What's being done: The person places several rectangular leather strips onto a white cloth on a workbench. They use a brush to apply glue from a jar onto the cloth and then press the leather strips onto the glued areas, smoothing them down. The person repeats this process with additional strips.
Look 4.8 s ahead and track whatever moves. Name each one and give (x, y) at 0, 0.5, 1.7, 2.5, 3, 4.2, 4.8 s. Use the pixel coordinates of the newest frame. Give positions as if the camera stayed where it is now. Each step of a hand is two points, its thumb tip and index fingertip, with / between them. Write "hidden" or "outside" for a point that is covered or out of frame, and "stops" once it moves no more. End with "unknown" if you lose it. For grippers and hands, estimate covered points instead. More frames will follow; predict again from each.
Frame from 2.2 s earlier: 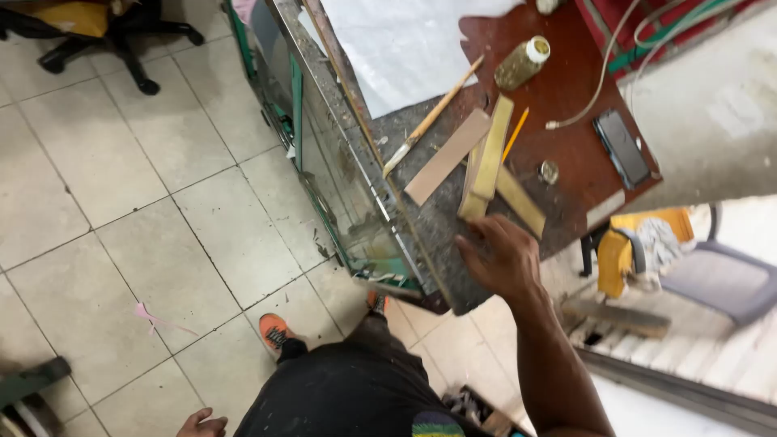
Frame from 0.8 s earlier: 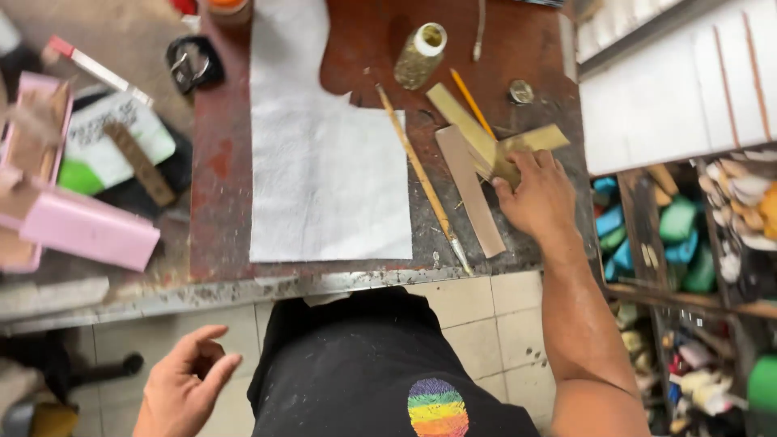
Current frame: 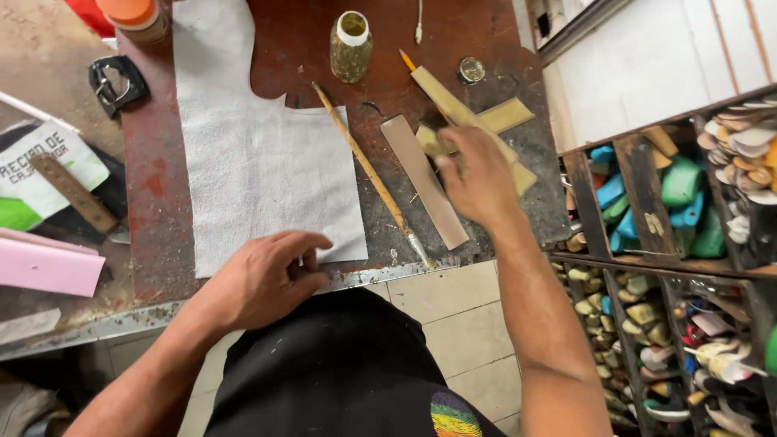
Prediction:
tan leather strip: (424, 182) (424, 182) (432, 183) (415, 173) (318, 190) (326, 192) (325, 192)
left hand: (322, 281)/(328, 250) (329, 230)/(330, 201) (288, 231)/(272, 185) (322, 256)/(300, 133) (285, 141)/(277, 116) (290, 114)/(298, 113) (293, 115)/(298, 115)
right hand: (444, 155)/(445, 131) (386, 155)/(385, 136) (400, 139)/(387, 124) (420, 102)/(425, 91) (325, 231)/(334, 221) (331, 220)/(334, 208) (331, 220)/(335, 209)

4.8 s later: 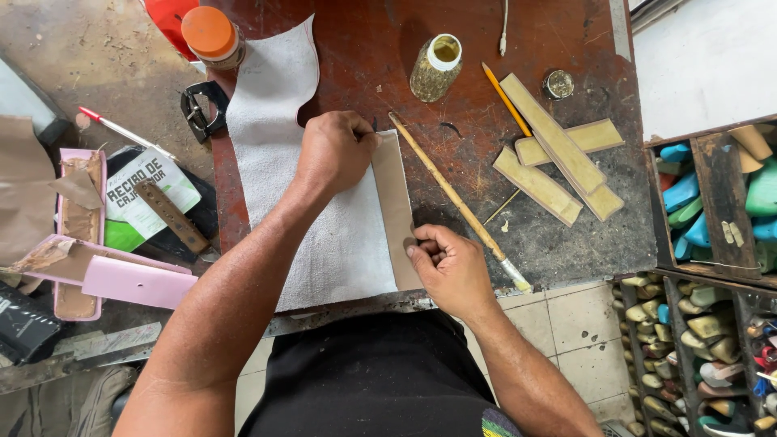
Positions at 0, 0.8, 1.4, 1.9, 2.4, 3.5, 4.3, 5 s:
tan leather strip: (396, 210) (393, 208) (389, 210) (389, 209) (396, 209) (407, 244) (402, 229) (402, 229)
left hand: (370, 136)/(375, 135) (368, 137)/(364, 148) (370, 135)/(363, 147) (367, 135)/(364, 147) (368, 137)/(368, 143) (370, 170)/(378, 142) (418, 232)/(377, 134) (397, 210)/(367, 167)
right hand: (410, 249)/(414, 237) (410, 250)/(411, 240) (409, 254)/(409, 248) (408, 259)/(411, 249) (428, 290)/(435, 263) (398, 216)/(392, 181) (565, 176)/(579, 148) (566, 176)/(587, 140)

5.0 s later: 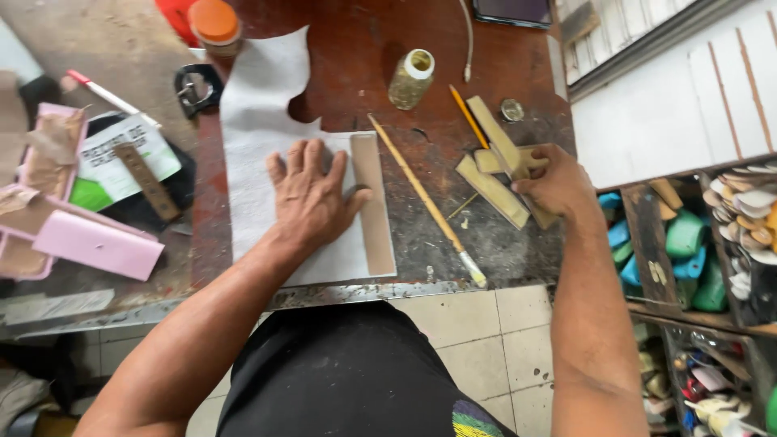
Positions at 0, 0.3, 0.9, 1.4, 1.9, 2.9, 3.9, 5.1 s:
long tan leather strip with yellow back: (516, 170) (515, 173) (558, 165) (444, 206) (485, 167) (332, 218) (340, 206) (346, 202)
tan leather strip with yellow back: (500, 141) (505, 142) (554, 136) (422, 166) (438, 227) (511, 179) stops
left hand: (367, 198)/(343, 157) (376, 214)/(365, 157) (366, 201)/(351, 145) (454, 244)/(470, 202) (440, 244)/(464, 192) (321, 157)/(331, 158) (324, 140)/(334, 148) (329, 143)/(333, 134)
right hand: (514, 187)/(531, 159) (514, 191)/(532, 168) (540, 171)/(551, 157) (454, 262)/(448, 181) (450, 253)/(453, 180) (353, 268)/(358, 247) (372, 254)/(356, 256) (381, 259)/(362, 257)

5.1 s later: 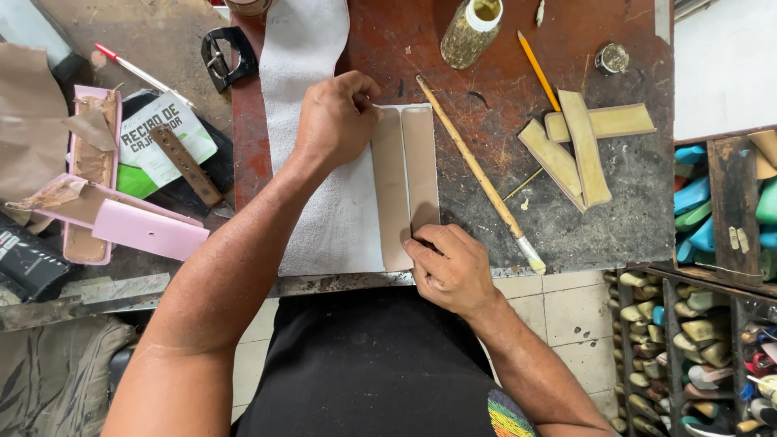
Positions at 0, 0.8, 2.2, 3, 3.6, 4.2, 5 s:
long tan leather strip with yellow back: (391, 188) (389, 187) (387, 189) (407, 189) stops
tan leather strip with yellow back: (584, 148) (584, 148) (584, 148) (584, 148) (584, 148) (584, 148) (595, 81)
left hand: (370, 113)/(375, 102) (366, 114)/(373, 105) (351, 106)/(367, 96) (389, 203)/(379, 136) (389, 247)/(395, 133) (408, 246)/(396, 119) (398, 246)/(352, 206)
right hand: (429, 248)/(408, 246) (424, 253)/(404, 244) (395, 204)/(387, 178) (398, 212)/(395, 162) (402, 215)/(403, 164) (586, 174)/(595, 163) (659, 90)/(662, 60)

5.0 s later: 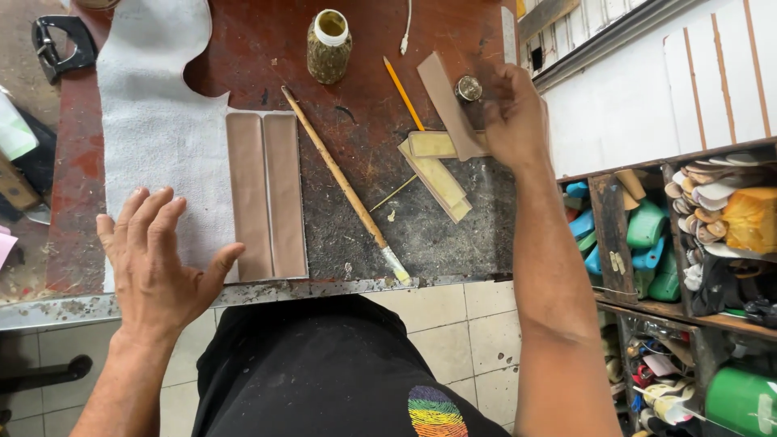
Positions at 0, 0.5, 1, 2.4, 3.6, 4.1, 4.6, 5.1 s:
tan leather strip with yellow back: (450, 106) (440, 144) stops
short tan leather strip with yellow back: (439, 144) (439, 144) (476, 162) (138, 236) (246, 198) stops
left hand: (241, 250)/(180, 204) (238, 238)/(184, 206) (235, 240)/(183, 207) (144, 250)/(94, 186) (214, 158)/(212, 131) (224, 149)/(228, 143) stops
right hand: (491, 113)/(487, 86) (492, 169)/(482, 136) (501, 189)/(496, 152) (230, 285)/(241, 236) (259, 227)/(259, 206) (260, 236)/(262, 233) (258, 233)/(254, 233) (264, 255)/(259, 232)

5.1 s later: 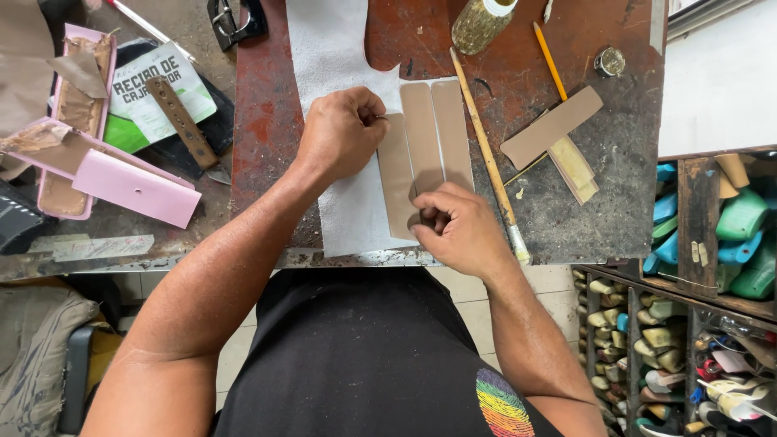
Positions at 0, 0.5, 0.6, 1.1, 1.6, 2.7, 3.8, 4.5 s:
left hand: (376, 126)/(384, 114) (377, 127)/(382, 116) (377, 127)/(382, 115) (379, 126)/(381, 115) (377, 127)/(381, 118) (378, 128)/(378, 124) (388, 141)/(395, 136) (420, 210)/(403, 118)
right hand: (417, 227)/(415, 206) (416, 228)/(414, 207) (416, 227)/(414, 207) (417, 228)/(415, 207) (417, 227)/(415, 198) (430, 222)/(420, 205) (426, 238)/(413, 216) (570, 132)/(594, 75)

